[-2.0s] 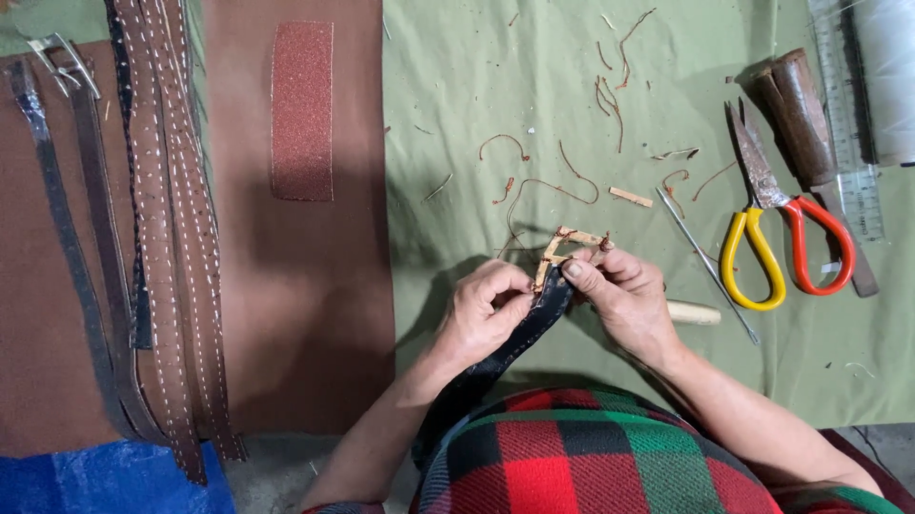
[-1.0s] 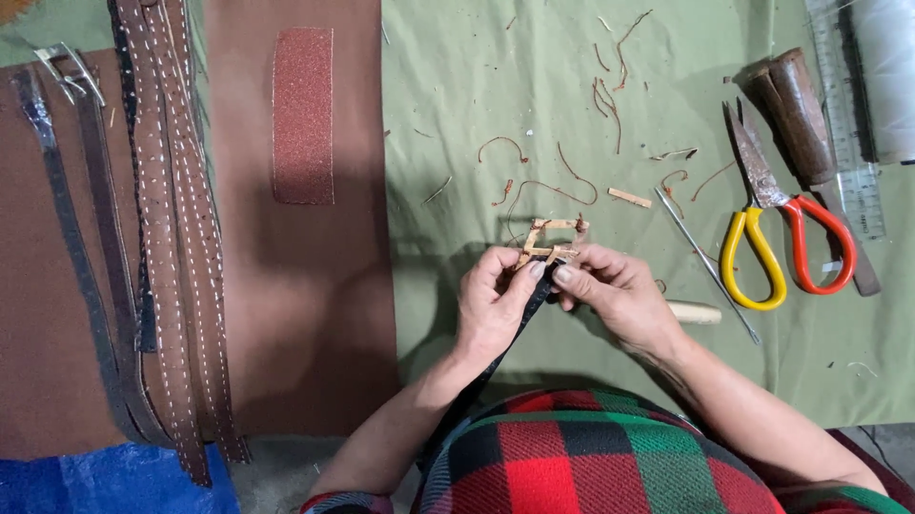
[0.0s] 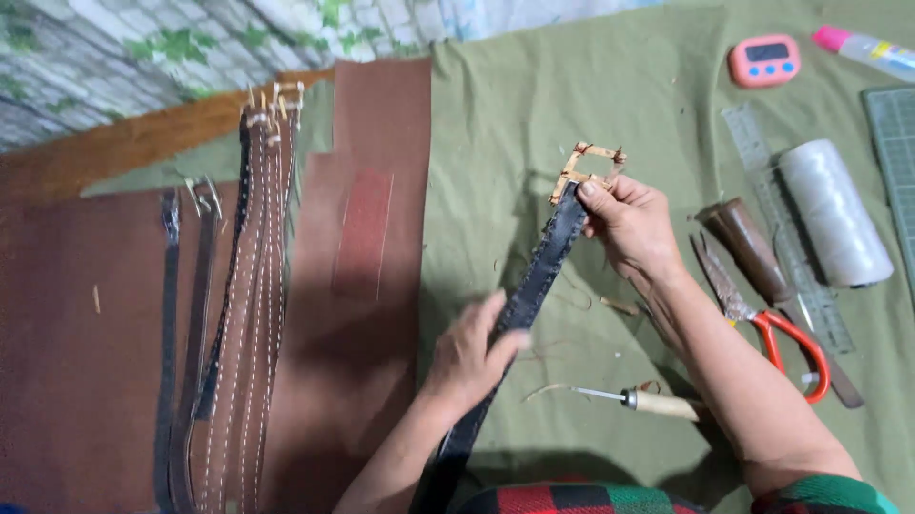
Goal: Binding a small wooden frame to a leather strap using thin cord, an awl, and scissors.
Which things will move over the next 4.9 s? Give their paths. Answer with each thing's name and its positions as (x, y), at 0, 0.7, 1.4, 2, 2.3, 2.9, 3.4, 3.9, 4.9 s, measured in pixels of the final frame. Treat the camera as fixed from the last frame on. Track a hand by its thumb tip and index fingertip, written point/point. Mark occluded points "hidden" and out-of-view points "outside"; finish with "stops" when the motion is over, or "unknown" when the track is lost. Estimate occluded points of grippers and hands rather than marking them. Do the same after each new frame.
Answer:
black leather strap with wooden buckle frame: (532, 290) (521, 269) (519, 276) stops
left hand: (528, 334)/(504, 296) (558, 179)/(555, 175) (549, 186)/(547, 184) (545, 181)/(547, 180) (546, 181)/(547, 181) (544, 181)/(547, 187) (543, 187)/(544, 184) (544, 185)/(545, 186) (553, 194)/(544, 208)
right hand: (579, 181)/(587, 197) (563, 179)/(565, 186) (561, 182)/(562, 185) (550, 184)/(553, 184) (549, 189)/(552, 186) (548, 189)/(550, 187) (544, 189)/(549, 185) (541, 185)/(548, 185) (557, 180)/(555, 187)

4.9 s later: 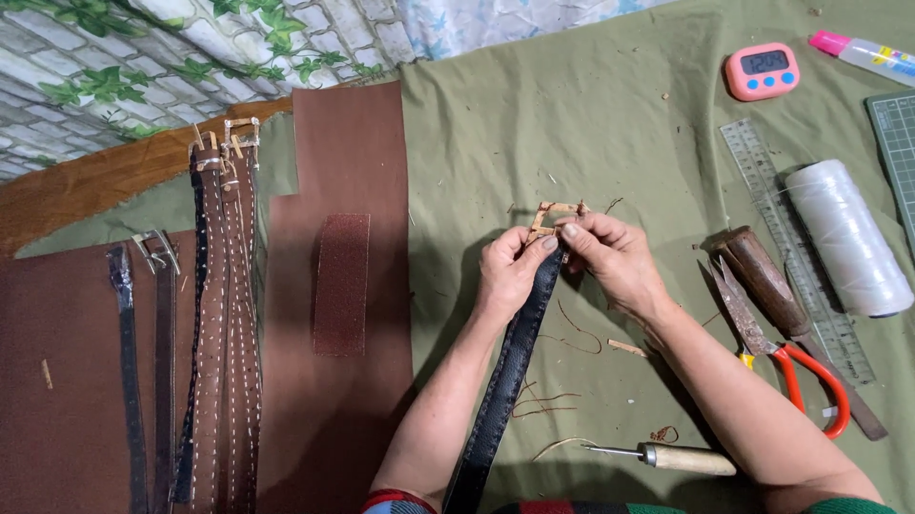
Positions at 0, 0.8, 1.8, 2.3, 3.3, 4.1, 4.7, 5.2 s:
right hand: (560, 223)/(557, 229) (564, 228)/(563, 233) (563, 235)/(562, 241) (562, 235)/(563, 233) (561, 223)/(564, 231) (562, 227)/(565, 237) (566, 231)/(571, 242) (560, 229)/(564, 237)

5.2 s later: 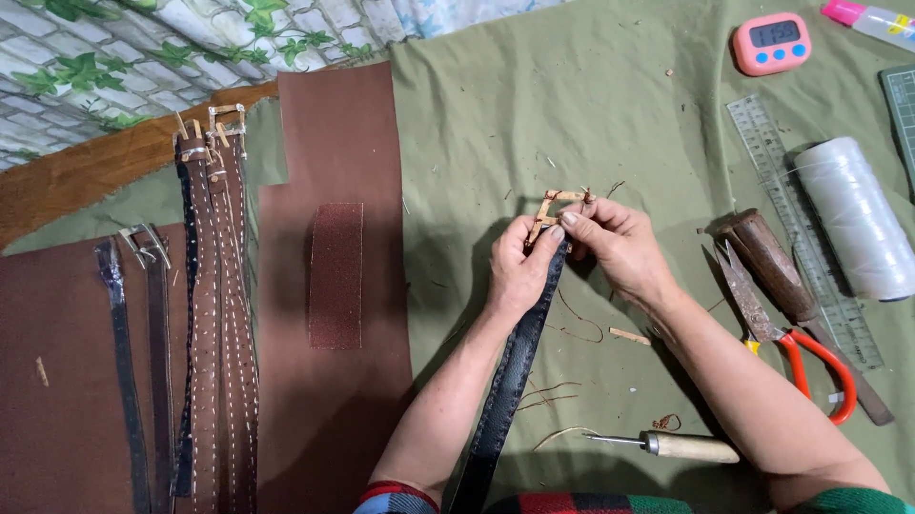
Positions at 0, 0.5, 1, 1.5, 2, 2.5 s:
black leather strap with wooden buckle frame: (528, 328) (527, 329) (525, 329) (526, 333) (542, 392) (575, 451)
left hand: (558, 226)/(552, 234) (558, 228)/(550, 234) (563, 231)/(555, 241) (545, 221)/(546, 232) (548, 283)/(549, 279) (586, 344)/(588, 326)
right hand: (558, 216)/(563, 224) (558, 216)/(564, 219) (559, 211)/(566, 217) (587, 199)/(568, 212) (564, 315)/(569, 277) (591, 359)/(593, 344)

